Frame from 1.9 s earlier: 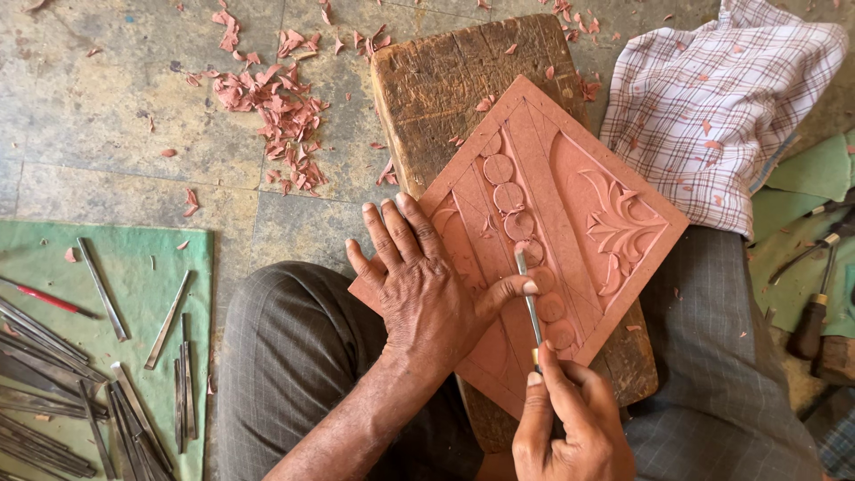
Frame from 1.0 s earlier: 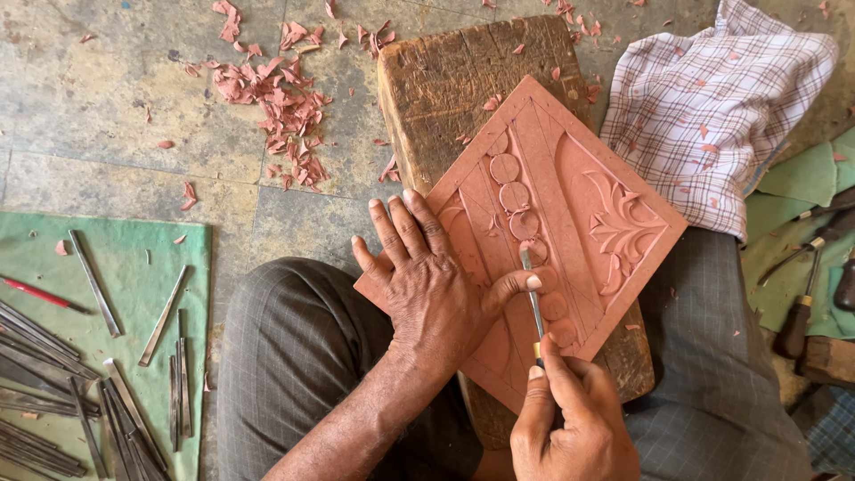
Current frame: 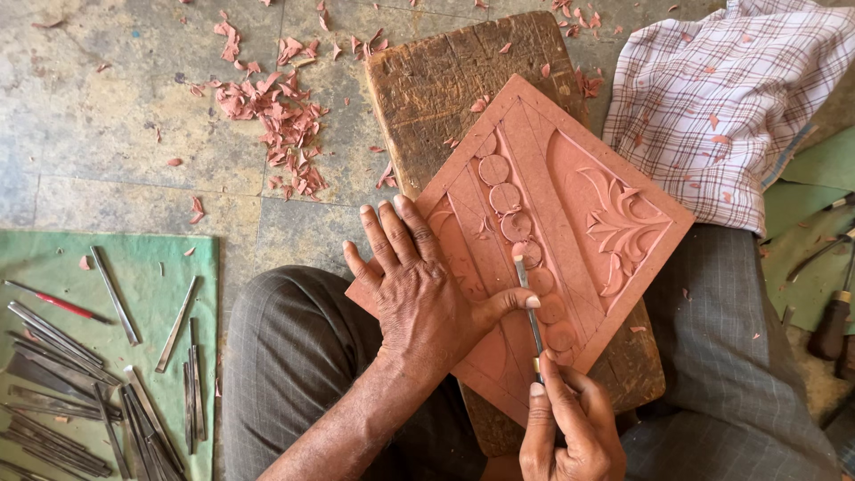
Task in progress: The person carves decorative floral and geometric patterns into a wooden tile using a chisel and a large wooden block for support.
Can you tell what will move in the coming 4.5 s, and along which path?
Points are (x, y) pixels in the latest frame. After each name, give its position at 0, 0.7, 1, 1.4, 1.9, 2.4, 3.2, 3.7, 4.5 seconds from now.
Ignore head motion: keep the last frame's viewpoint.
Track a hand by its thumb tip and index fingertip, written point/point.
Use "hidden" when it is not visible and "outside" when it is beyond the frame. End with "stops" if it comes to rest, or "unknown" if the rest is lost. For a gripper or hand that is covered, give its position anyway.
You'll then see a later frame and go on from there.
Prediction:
steel chisel with brass ferrule and dark handle: (536, 331) (562, 327) (556, 331) (549, 328) (549, 320) (551, 322) (549, 315) (556, 319) (548, 322)
left hand: (533, 303)/(396, 208) (532, 298)/(394, 207) (544, 294)/(398, 213) (539, 287)/(399, 209) (543, 282)/(401, 208) (539, 284)/(398, 209) stops
right hand: (536, 386)/(544, 354) (562, 379)/(576, 344) (561, 378)/(569, 347) (550, 378)/(563, 350) (550, 364)/(563, 338) (558, 368)/(570, 341) (556, 357)/(565, 332) (565, 361)/(574, 333) (555, 368)/(563, 345)

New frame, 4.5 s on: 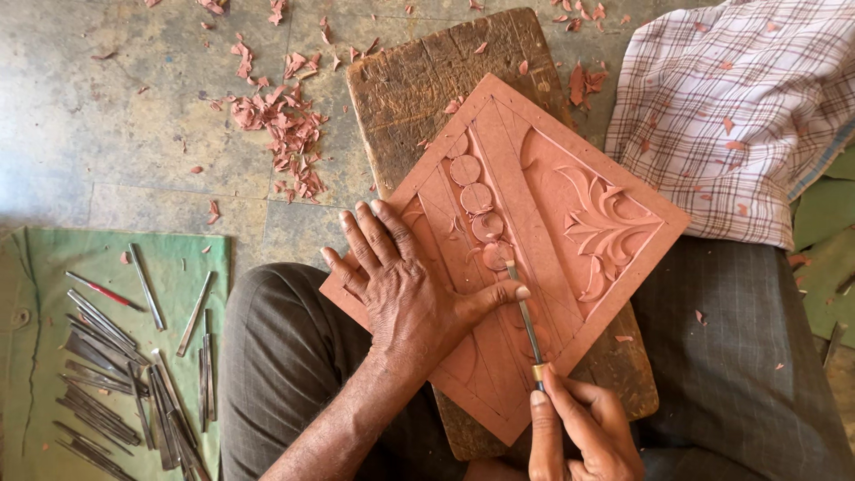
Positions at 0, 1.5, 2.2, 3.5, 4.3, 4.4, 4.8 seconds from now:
steel chisel with brass ferrule and dark handle: (532, 339) (544, 321) (543, 313) (535, 340) (553, 329) (552, 324) (558, 320)
left hand: (517, 296)/(374, 212) (515, 283)/(369, 213) (510, 274)/(367, 208) (518, 291)/(365, 217) (517, 282)/(364, 215) stops
right hand: (537, 390)/(545, 366) (560, 366)/(559, 336) (567, 355)/(565, 323) (549, 392)/(553, 362) (578, 373)/(575, 337) (582, 368)/(577, 336) (593, 366)/(584, 331)

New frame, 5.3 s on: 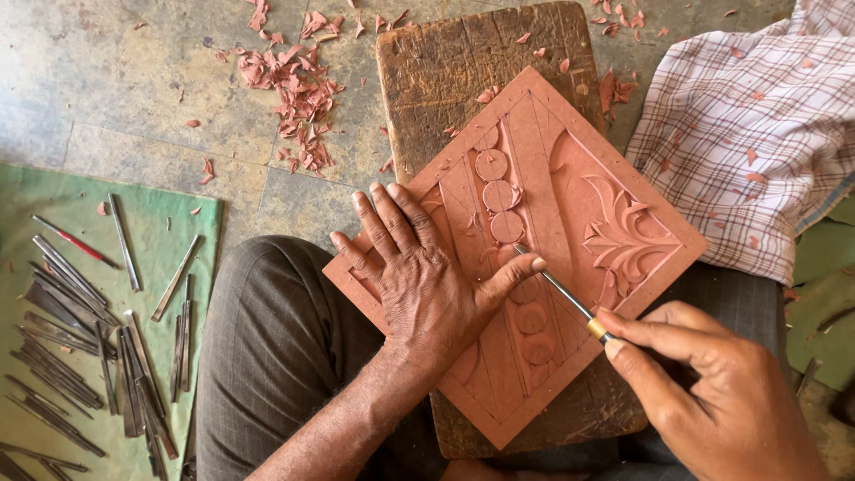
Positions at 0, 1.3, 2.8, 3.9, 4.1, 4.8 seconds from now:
steel chisel with brass ferrule and dark handle: (580, 309) (549, 346) (567, 337) (560, 327) (560, 329) (602, 322)
left hand: (532, 272)/(387, 195) (542, 301)/(394, 198) (544, 285)/(397, 197) (537, 276)/(393, 196) (534, 280)/(393, 196) (521, 267)/(400, 178)
right hand: (618, 351)/(603, 315) (554, 399)/(563, 374) (583, 383)/(587, 348) (577, 372)/(580, 337) (573, 370)/(578, 336) (600, 386)/(619, 343)

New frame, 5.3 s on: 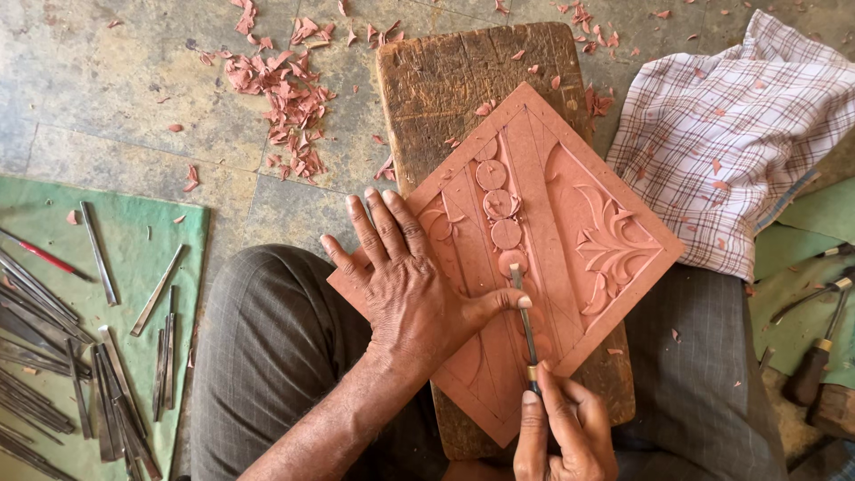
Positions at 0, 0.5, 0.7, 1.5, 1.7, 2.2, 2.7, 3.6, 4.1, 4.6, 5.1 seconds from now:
steel chisel with brass ferrule and dark handle: (529, 342) (527, 337) (529, 337) (532, 334) (531, 331) (530, 336) (529, 334) (524, 328) (554, 323) (520, 329) (524, 326)
left hand: (521, 304)/(384, 205) (528, 296)/(386, 198) (528, 295)/(386, 199) (527, 291)/(386, 199) (524, 285)/(385, 197) (523, 291)/(385, 197) (522, 291)/(386, 198) (515, 281)/(383, 197) (518, 298)/(386, 193) (519, 292)/(389, 192) (519, 287)/(388, 193)
right hand: (532, 392)/(544, 364) (526, 388)/(539, 360) (529, 387)/(540, 358) (535, 384)/(546, 353) (534, 380)/(546, 346) (531, 388)/(541, 355) (532, 384)/(544, 351) (528, 373)/(539, 341) (553, 379)/(569, 345) (518, 382)/(531, 346) (518, 374)/(531, 339)

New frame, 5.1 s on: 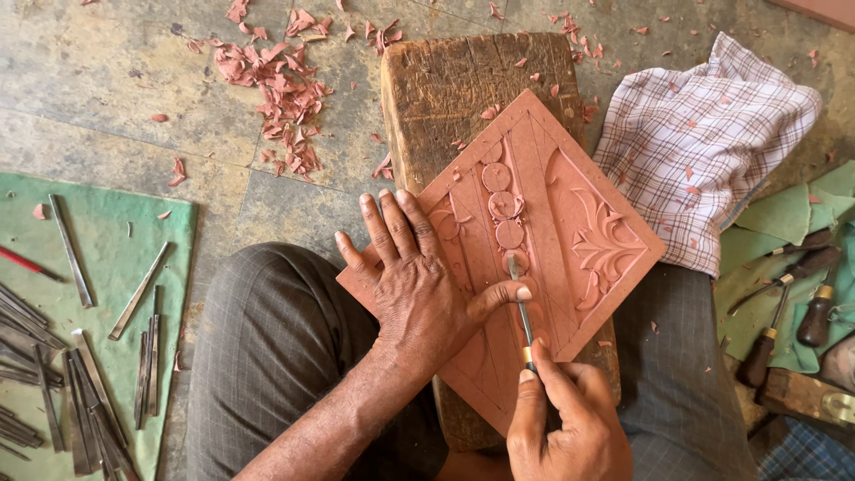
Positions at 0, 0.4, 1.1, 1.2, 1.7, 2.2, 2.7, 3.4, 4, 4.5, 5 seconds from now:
right hand: (523, 374)/(534, 341) (524, 369)/(534, 339) (520, 385)/(535, 355) (518, 388)/(533, 358) (522, 384)/(536, 355) (523, 376)/(536, 346) (530, 375)/(542, 347) (535, 380)/(545, 349) (530, 376)/(540, 345) stops

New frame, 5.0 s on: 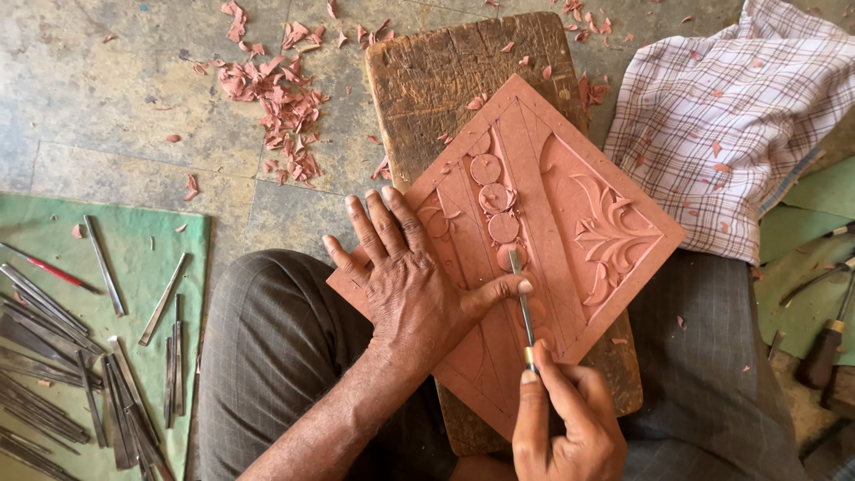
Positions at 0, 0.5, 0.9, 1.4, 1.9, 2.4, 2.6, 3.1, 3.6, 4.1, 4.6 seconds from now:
left hand: (523, 288)/(381, 197) (520, 289)/(382, 200) (515, 299)/(384, 204) (516, 294)/(385, 202) (514, 288)/(382, 200) (520, 309)/(382, 204) (524, 300)/(384, 197) (528, 294)/(385, 199) stops
right hand: (528, 373)/(539, 342) (523, 376)/(534, 344) (522, 386)/(529, 352) (521, 380)/(531, 348) (517, 375)/(528, 344) (532, 390)/(543, 361) (529, 386)/(540, 358) (536, 384)/(546, 355) stops

